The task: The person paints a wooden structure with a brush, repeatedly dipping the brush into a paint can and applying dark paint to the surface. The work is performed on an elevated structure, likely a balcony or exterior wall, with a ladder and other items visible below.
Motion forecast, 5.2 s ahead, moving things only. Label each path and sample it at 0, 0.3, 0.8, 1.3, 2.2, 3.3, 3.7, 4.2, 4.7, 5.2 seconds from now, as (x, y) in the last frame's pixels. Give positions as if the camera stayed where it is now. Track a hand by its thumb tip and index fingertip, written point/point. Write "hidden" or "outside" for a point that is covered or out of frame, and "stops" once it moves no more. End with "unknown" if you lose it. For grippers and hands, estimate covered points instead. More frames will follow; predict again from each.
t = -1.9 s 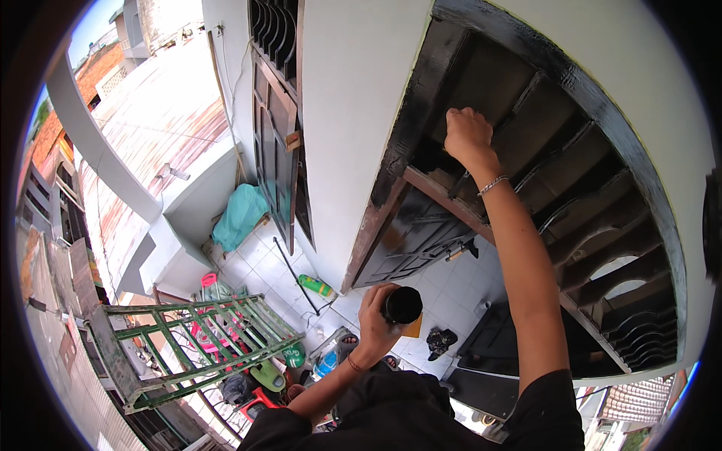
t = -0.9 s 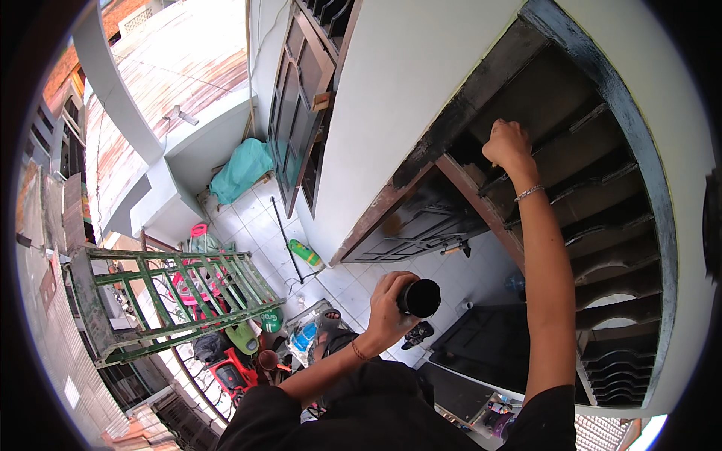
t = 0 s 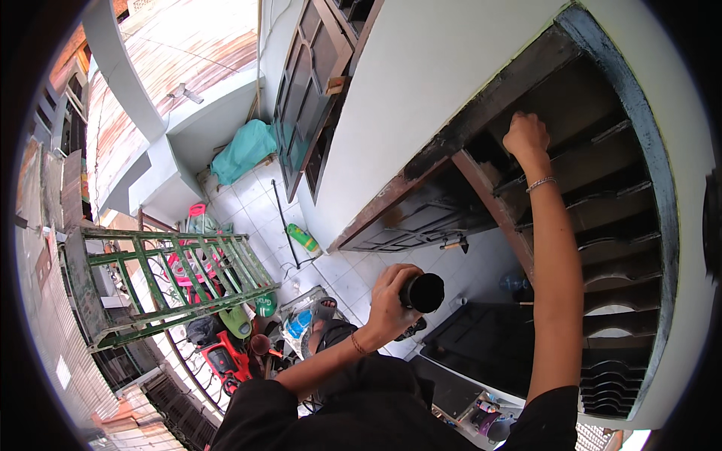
small black paint can: (423, 292) (420, 292) (417, 298) (420, 299) (466, 294) (469, 292) (463, 284) (501, 287) (511, 285) (524, 252)
paintbrush with red-tipped handle: hidden hidden hidden (499, 172) (574, 190) (555, 178) (576, 252) (554, 303) (575, 304) (585, 282)
left hand: (423, 301)/(420, 274) (420, 302)/(417, 274) (417, 307)/(413, 279) (419, 309)/(417, 282) (476, 298)/(468, 276) (478, 297)/(472, 276) (471, 287)/(464, 266) (503, 295)/(506, 272) (512, 294)/(515, 271) (523, 270)/(521, 240)
right hand: (515, 133)/(515, 125) (514, 129)/(514, 124) (512, 142)/(512, 133) (510, 149)/(510, 148) (567, 192)/(576, 193) (554, 171)/(558, 175) (575, 245)/(575, 249) (552, 304)/(557, 303) (574, 311)/(579, 302) (588, 300)/(589, 295)

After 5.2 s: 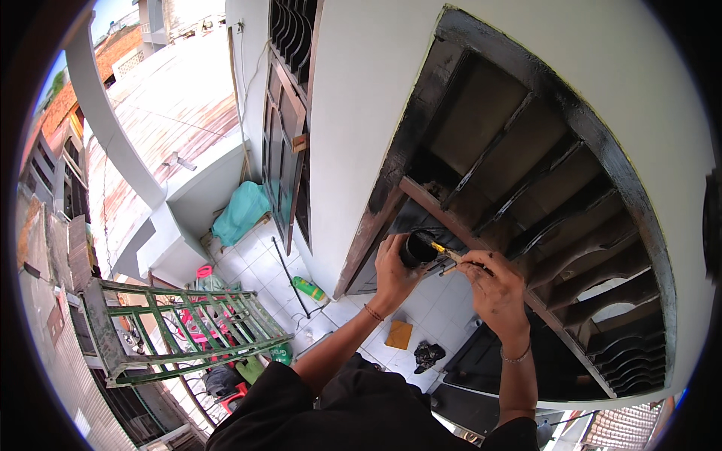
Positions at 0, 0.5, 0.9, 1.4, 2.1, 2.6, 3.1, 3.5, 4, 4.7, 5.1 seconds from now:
small black paint can: (420, 247) (386, 222) (360, 265) (349, 282) (346, 294) (346, 297) (346, 298) (344, 295) (346, 295) stops
paintbrush with red-tipped handle: (452, 255) (439, 184) (406, 190) (392, 195) (390, 204) (388, 210) (386, 215) (385, 213) (384, 206) (383, 196) (385, 191)
left hand: (425, 263)/(411, 237) (396, 235)/(378, 214) (369, 273)/(353, 255) (356, 291)/(341, 270) (351, 303)/(338, 283) (350, 305)/(337, 285) (350, 306)/(336, 286) (348, 304)/(335, 283) (350, 304)/(336, 282) stops
right hand: (466, 271)/(462, 266) (448, 192)/(445, 186) (415, 189)/(415, 187) (399, 191)/(400, 191) (394, 201)/(395, 198) (393, 193)/(397, 192) (387, 193)/(389, 189) (386, 191)/(390, 186) (391, 184)/(392, 181) (387, 189)/(386, 188) (388, 190)/(386, 188)

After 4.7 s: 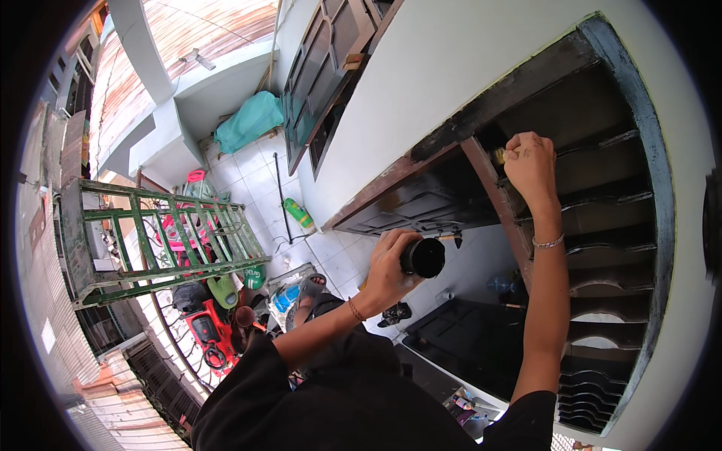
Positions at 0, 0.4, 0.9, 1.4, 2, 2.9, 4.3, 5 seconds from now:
small black paint can: (424, 258) (426, 257) (425, 261) (433, 257) (435, 255) (490, 271) (546, 385) (549, 380)
paintbrush with red-tipped handle: (502, 156) (510, 152) (498, 163) (521, 156) (516, 157) (577, 211) (548, 393) (569, 402)
left hand: (423, 270)/(419, 239) (425, 270)/(421, 240) (426, 272)/(422, 242) (432, 268)/(430, 238) (435, 266)/(433, 236) (501, 279)/(499, 255) (548, 393)/(550, 378) (544, 387)/(556, 373)
right hand: (511, 151)/(509, 148) (514, 153)/(512, 149) (509, 162)/(507, 160) (523, 162)/(520, 158) (527, 162)/(523, 157) (579, 227)/(581, 220) (553, 399)/(548, 397) (569, 406)/(569, 405)

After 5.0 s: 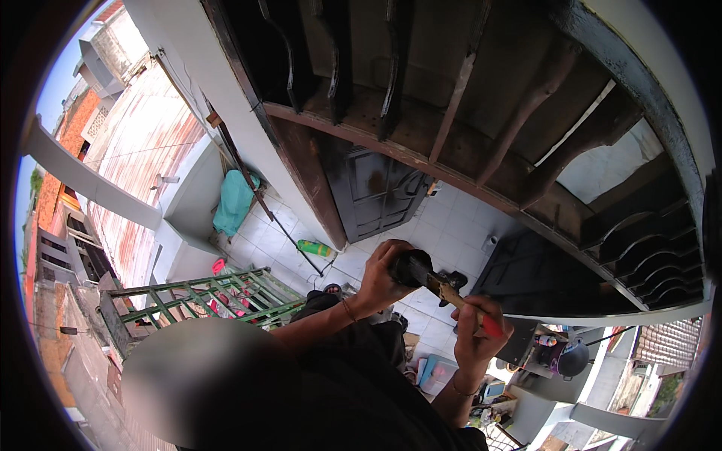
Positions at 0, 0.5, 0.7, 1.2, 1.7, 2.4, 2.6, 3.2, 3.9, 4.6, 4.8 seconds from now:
small black paint can: (411, 267) (405, 272) (414, 283) (480, 294) (523, 309) (426, 282) (394, 279) (392, 264) (352, 270) (263, 227) (245, 208)
paintbrush with red-tipped handle: (453, 297) (428, 286) (431, 298) (555, 317) (586, 348) (471, 315) (432, 305) (418, 274) (363, 306) (251, 245) (232, 218)
left hand: (421, 282)/(413, 250) (413, 284)/(404, 254) (414, 296)/(408, 264) (497, 298)/(486, 281) (531, 320)/(526, 302) (430, 291)/(429, 264) (400, 288)/(392, 261) (398, 273)/(387, 244) (360, 286)/(344, 255) (273, 240)/(256, 212) (253, 220)/(238, 194)
right hand: (458, 304)/(462, 302) (423, 284)/(429, 281) (423, 292)/(430, 290) (553, 316)/(553, 310) (587, 345)/(587, 341) (501, 320)/(490, 320) (447, 306)/(447, 306) (422, 269)/(423, 270) (371, 322)/(376, 312) (258, 262)/(255, 250) (235, 233)/(237, 224)

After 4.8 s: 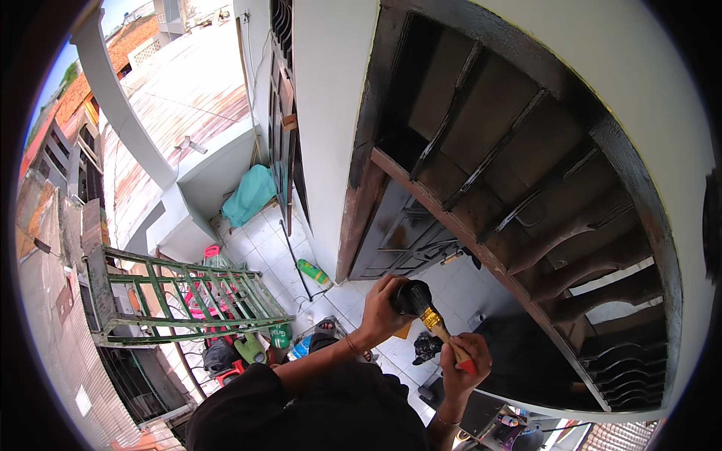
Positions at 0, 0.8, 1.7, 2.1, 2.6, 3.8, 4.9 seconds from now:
small black paint can: (411, 298) (310, 212) (290, 230) (286, 232) (286, 234) (280, 244) (273, 241)
paintbrush with red-tipped handle: (440, 328) (370, 196) (340, 156) (337, 163) (331, 159) (328, 156) (334, 158)
left hand: (415, 312)/(408, 282) (324, 216)/(309, 203) (304, 233)/(289, 219) (299, 234)/(285, 221) (298, 237)/(285, 222) (291, 248)/(278, 231) (286, 244)/(272, 228)
right hand: (443, 345)/(452, 339) (367, 206)/(375, 200) (341, 165)/(345, 159) (336, 170)/(340, 164) (330, 166)/(334, 159) (326, 160)/(332, 156) (334, 160)/(339, 159)

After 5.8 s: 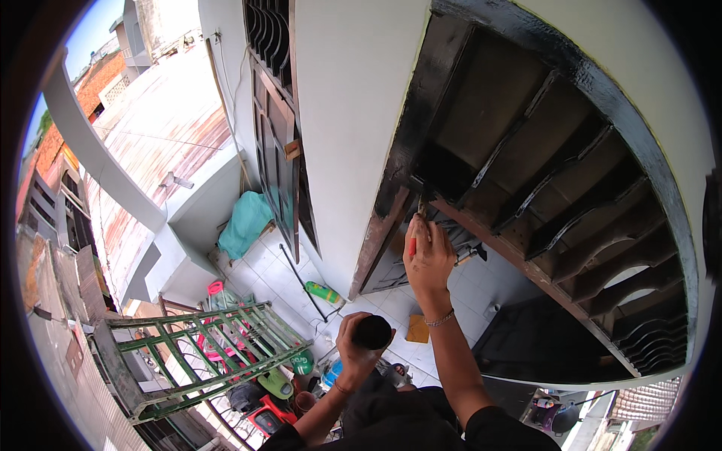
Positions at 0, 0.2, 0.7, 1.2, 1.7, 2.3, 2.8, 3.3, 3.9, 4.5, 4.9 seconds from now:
small black paint can: (371, 333) (368, 331) (376, 336) (375, 341) (364, 344) (366, 350) (361, 351) (366, 356) (358, 356) (352, 354) (361, 349)
paintbrush with red-tipped handle: (419, 220) (438, 220) (434, 217) (457, 231) (454, 239) (457, 250) (442, 252) (453, 263) (410, 251) (438, 271) (463, 260)
left hand: (391, 331)/(369, 316) (388, 331)/(367, 317) (397, 335)/(375, 320) (397, 339)/(375, 324) (388, 343)/(365, 329) (387, 347)/(363, 332) (382, 347)/(359, 334) (384, 353)/(362, 340) (369, 360)/(351, 341) (368, 352)/(347, 339) (382, 345)/(358, 331)
right hand: (411, 227)/(415, 216) (431, 224)/(433, 218) (428, 225)/(432, 218) (455, 235)/(460, 228) (449, 242)/(453, 235) (452, 254)/(456, 248) (442, 255)/(446, 248) (450, 265)/(454, 259) (413, 258)/(414, 251) (439, 277)/(443, 270) (457, 262)/(460, 256)

